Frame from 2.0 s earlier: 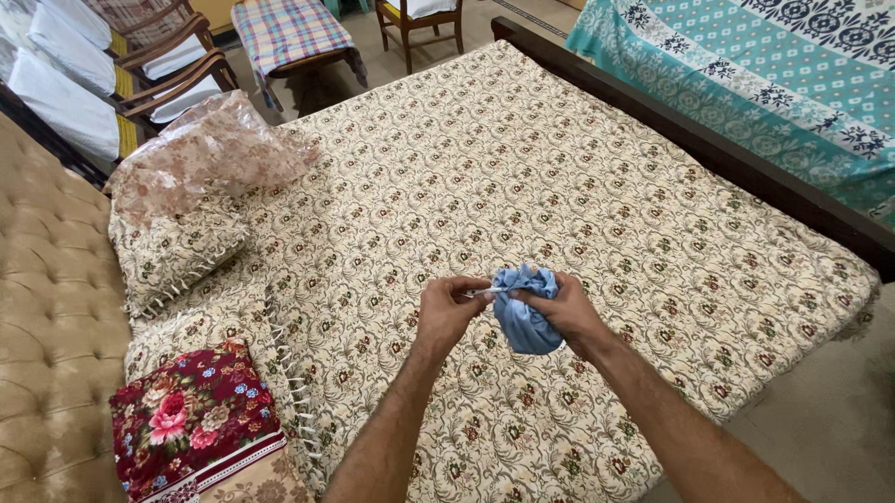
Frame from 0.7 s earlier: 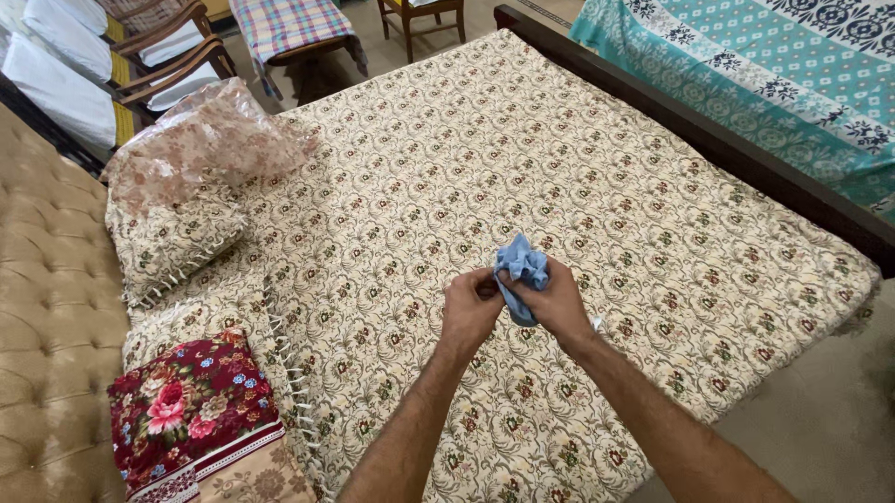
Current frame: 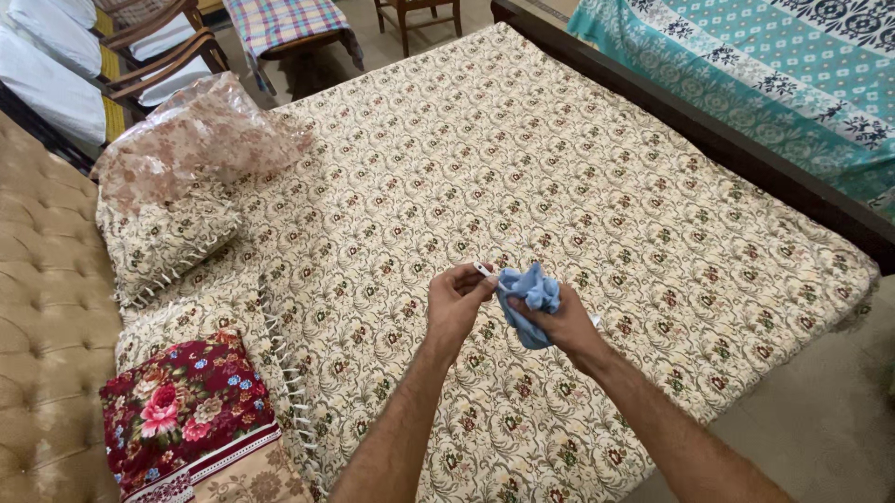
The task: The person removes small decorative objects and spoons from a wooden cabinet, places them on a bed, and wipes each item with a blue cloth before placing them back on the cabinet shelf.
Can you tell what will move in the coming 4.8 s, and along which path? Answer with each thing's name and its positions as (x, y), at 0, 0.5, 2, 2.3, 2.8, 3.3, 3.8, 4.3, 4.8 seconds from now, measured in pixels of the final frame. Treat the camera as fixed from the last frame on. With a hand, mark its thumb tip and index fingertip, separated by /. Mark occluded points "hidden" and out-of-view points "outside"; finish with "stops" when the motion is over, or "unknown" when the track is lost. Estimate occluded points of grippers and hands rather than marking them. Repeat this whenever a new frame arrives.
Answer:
blue cloth: (529, 303) (541, 328) hidden hidden hidden hidden hidden hidden hidden
small white spoon: (484, 271) (494, 297) outside outside hidden hidden hidden hidden hidden
left hand: (494, 283)/(490, 272) (483, 308)/(481, 298) outside outside unknown
right hand: (512, 310)/(511, 301) (551, 308)/(537, 314) outside outside unknown

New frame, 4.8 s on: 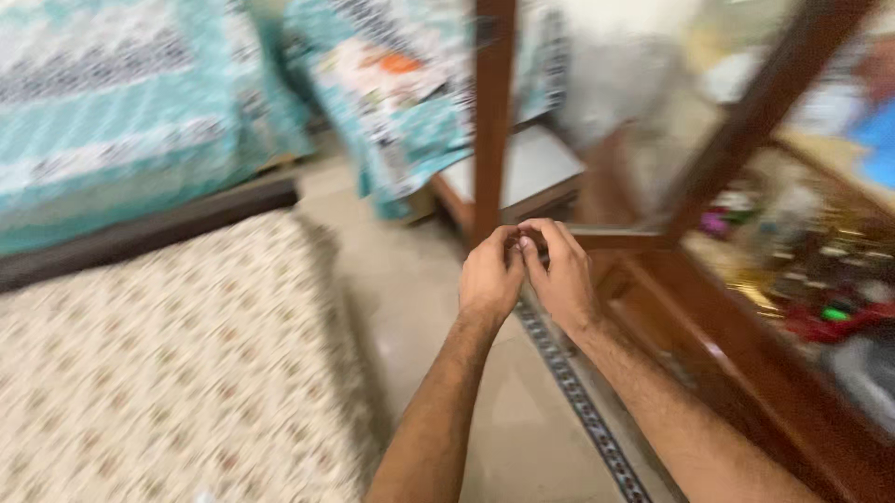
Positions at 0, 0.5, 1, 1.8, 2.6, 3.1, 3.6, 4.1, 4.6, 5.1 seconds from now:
small white spoon: hidden (236, 476) (236, 476) (242, 467) (236, 453) (306, 327) (509, 247) (830, 215) outside hidden
small white spoon: hidden (227, 491) (227, 491) (229, 473) (232, 457) (300, 330) (494, 234) (805, 192) outside outside
small white spoon: hidden (224, 501) (224, 501) (224, 501) (228, 464) (294, 339) (484, 239) (786, 191) outside outside
left hand: (516, 246)/(516, 233) (283, 388)/(279, 377) (217, 480)/(204, 480) (237, 479)/(239, 482) (239, 463)/(234, 468) (303, 341)/(300, 342) (492, 250)/(489, 248) (790, 218)/(784, 200) outside outside
right hand: (528, 238)/(525, 225) (276, 387)/(274, 370) (224, 462)/(223, 448) (247, 475)/(246, 473) (249, 453)/(247, 449) (309, 336)/(314, 333) (504, 256)/(524, 227) (811, 228)/(878, 181) outside outside

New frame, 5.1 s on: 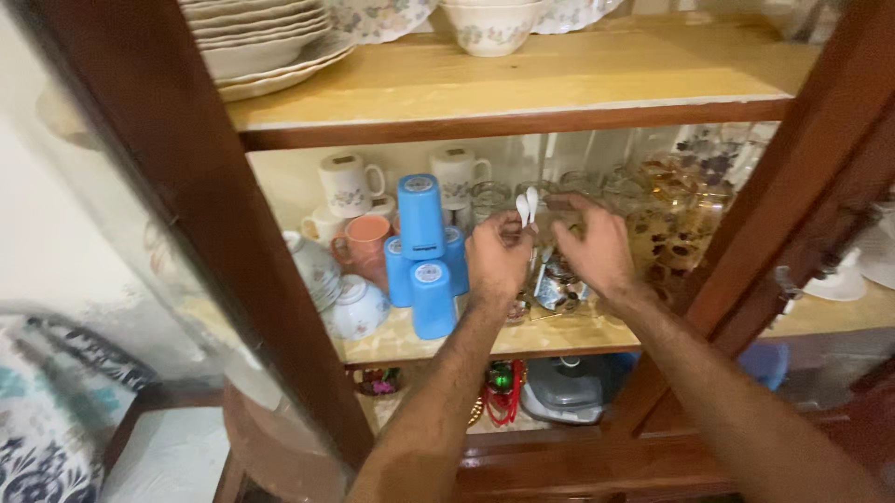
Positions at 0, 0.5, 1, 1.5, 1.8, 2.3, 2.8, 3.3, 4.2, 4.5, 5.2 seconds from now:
small white spoon: (531, 205) (584, 190) (575, 209) (579, 258) stops
small white spoon: (523, 211) (567, 191) (558, 189) (563, 190) (575, 193) (584, 209) (584, 224) (585, 239) stops
left hand: (529, 227)/(520, 219) (579, 208)/(572, 201) (566, 201)/(560, 196) (569, 204)/(564, 197) (574, 212)/(569, 197) (560, 216)/(565, 195) (561, 223)/(562, 201) (550, 291)/(537, 257) (545, 404)/(511, 352) (544, 412)/(513, 362) (540, 426)/(506, 372)
right hand: (551, 226)/(552, 194) (589, 194)/(588, 172) (578, 207)/(584, 193) (586, 203)/(584, 198) (575, 195)/(580, 187) (584, 197)/(599, 192) (583, 225)/(590, 210) (570, 297)/(584, 261) (565, 423)/(582, 348) (563, 423)/(575, 349) (560, 432)/(575, 356)

